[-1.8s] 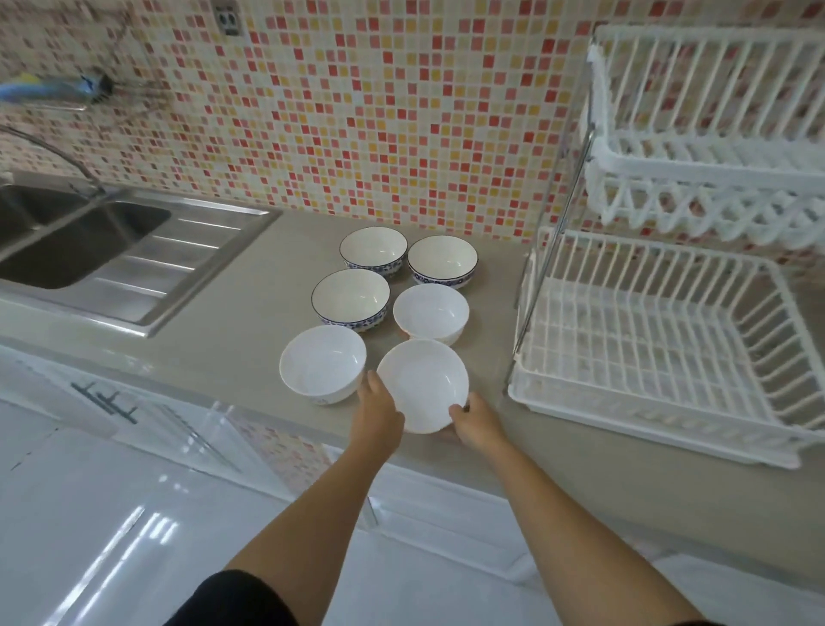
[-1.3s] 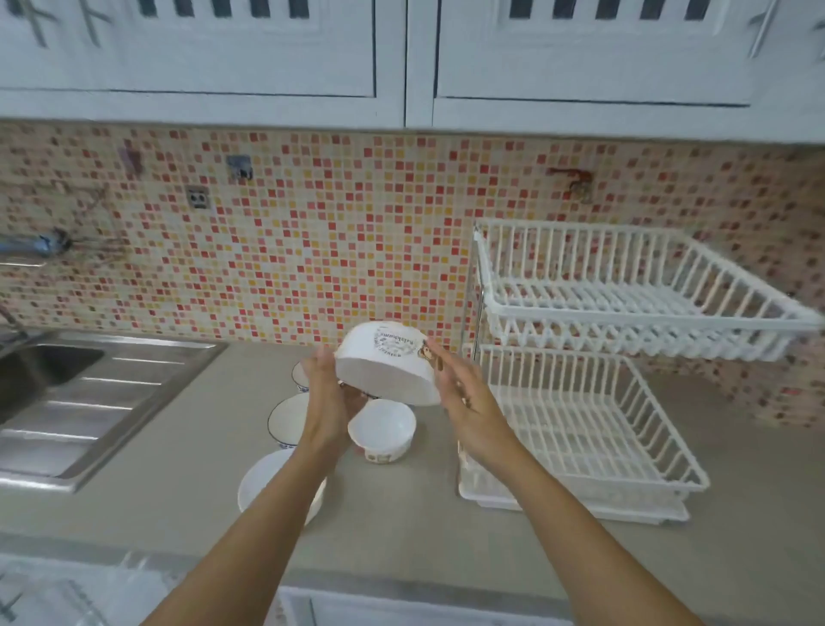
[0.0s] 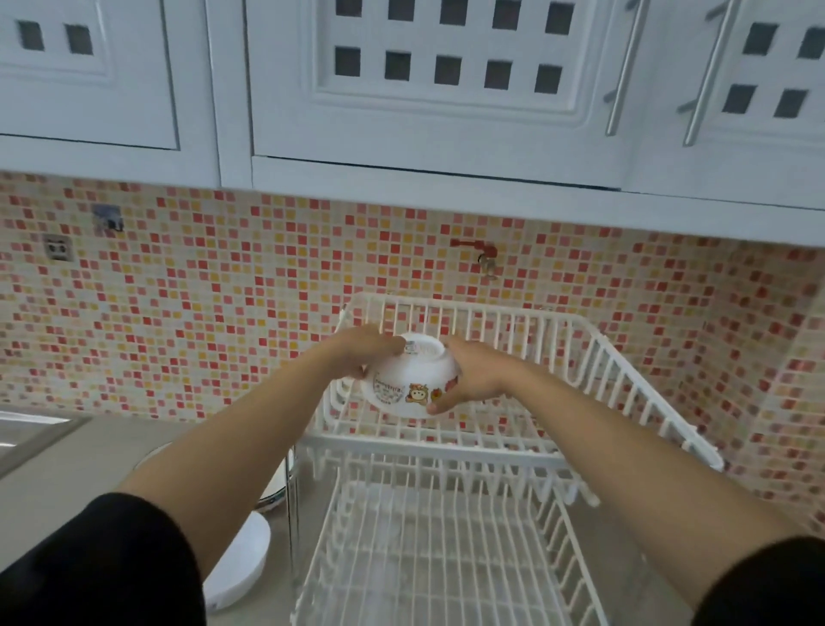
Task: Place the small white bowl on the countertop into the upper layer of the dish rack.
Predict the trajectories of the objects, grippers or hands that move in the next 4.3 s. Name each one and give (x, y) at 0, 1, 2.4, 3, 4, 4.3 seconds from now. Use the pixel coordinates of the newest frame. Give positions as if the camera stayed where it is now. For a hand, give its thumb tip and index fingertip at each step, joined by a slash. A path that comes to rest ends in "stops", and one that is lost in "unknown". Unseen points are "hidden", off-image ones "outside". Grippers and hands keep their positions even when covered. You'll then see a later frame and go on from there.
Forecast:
white bowl with green cartoon print: outside outside (87, 372) (418, 293) (419, 366) (391, 381)
left hand: (404, 348)/(387, 355) (162, 322)/(157, 310) outside/(32, 386) (419, 294)/(390, 265) (423, 374)/(390, 304) (343, 303)/(326, 277)
right hand: (423, 415)/(430, 348) (203, 340)/(223, 299) (119, 365)/(137, 362) (443, 320)/(469, 262) (436, 380)/(440, 315) (371, 331)/(386, 290)

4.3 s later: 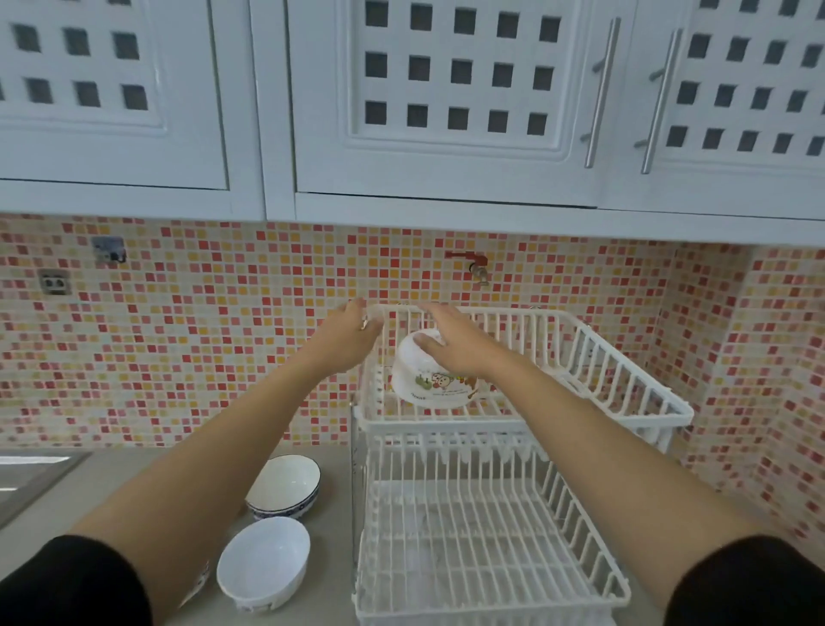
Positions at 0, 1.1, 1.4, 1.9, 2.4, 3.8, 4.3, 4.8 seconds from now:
white bowl with colorful cartoon print: (264, 563) (269, 566) (274, 569) (247, 550) (266, 382) (445, 367) (434, 370) (434, 370)
blue-rimmed floral bowl: (196, 585) (196, 585) (196, 585) (196, 585) (196, 585) (196, 585) (196, 585) (166, 568)
left hand: (386, 313)/(361, 292) (233, 569)/(212, 577) (228, 596)/(221, 585) (177, 527)/(180, 552) (157, 400)/(174, 353) (410, 326)/(393, 310) (144, 460)/(138, 443) (107, 582)/(90, 587)
right hand: (412, 334)/(416, 299) (298, 533)/(324, 513) (304, 557)/(307, 534) (273, 517)/(281, 537) (241, 431)/(302, 360) (448, 389)/(473, 312) (205, 463)/(243, 408) (178, 540)/(221, 504)

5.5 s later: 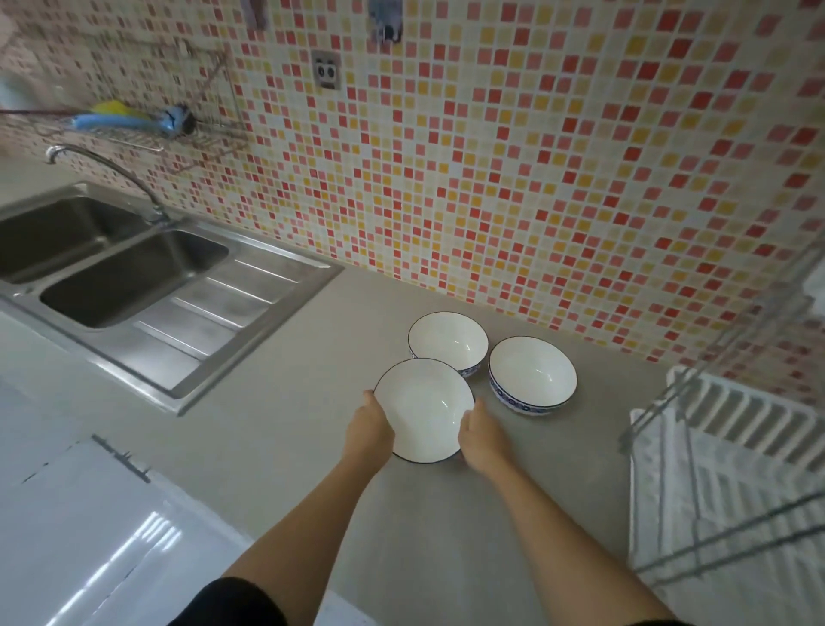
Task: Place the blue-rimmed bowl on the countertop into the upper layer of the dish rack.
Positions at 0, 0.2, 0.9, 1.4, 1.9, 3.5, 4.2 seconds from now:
blue-rimmed floral bowl: (423, 410) (436, 391) hidden hidden outside outside outside
left hand: (369, 424)/(372, 401) (384, 386)/(380, 373) unknown
right hand: (473, 412)/(473, 409) (486, 385)/(493, 380) unknown

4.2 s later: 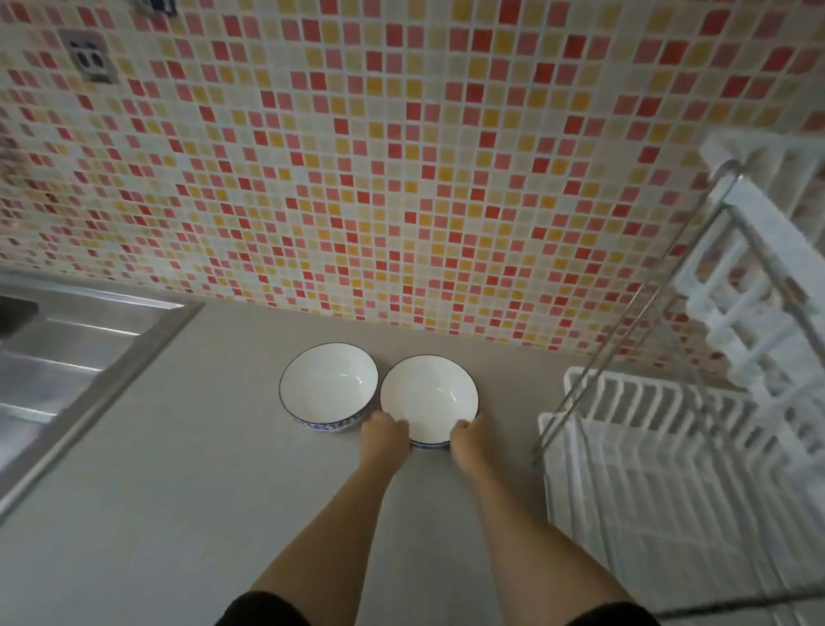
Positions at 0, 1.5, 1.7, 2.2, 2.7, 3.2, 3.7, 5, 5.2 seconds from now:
blue-rimmed bowl with dark patterned band: (429, 399) hidden hidden outside outside outside stops
blue-rimmed floral bowl: (329, 386) (329, 386) (329, 386) (329, 386) (329, 386) (329, 386) (329, 386) (313, 420) (309, 494)

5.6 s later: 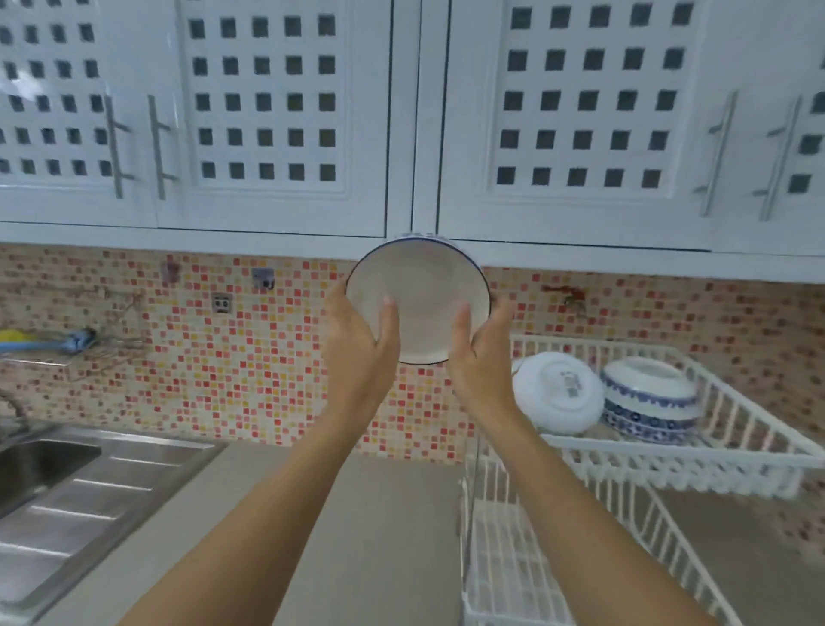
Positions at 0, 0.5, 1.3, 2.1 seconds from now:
blue-rimmed floral bowl: (418, 298) (742, 285) (683, 392) (691, 399)
left hand: (393, 291)/(360, 270) (727, 271)/(655, 252) (683, 440)/(653, 343) (680, 429)/(644, 336)
right hand: (477, 292)/(480, 292) (818, 307)/(820, 258) (708, 443)/(694, 344) (722, 449)/(708, 346)

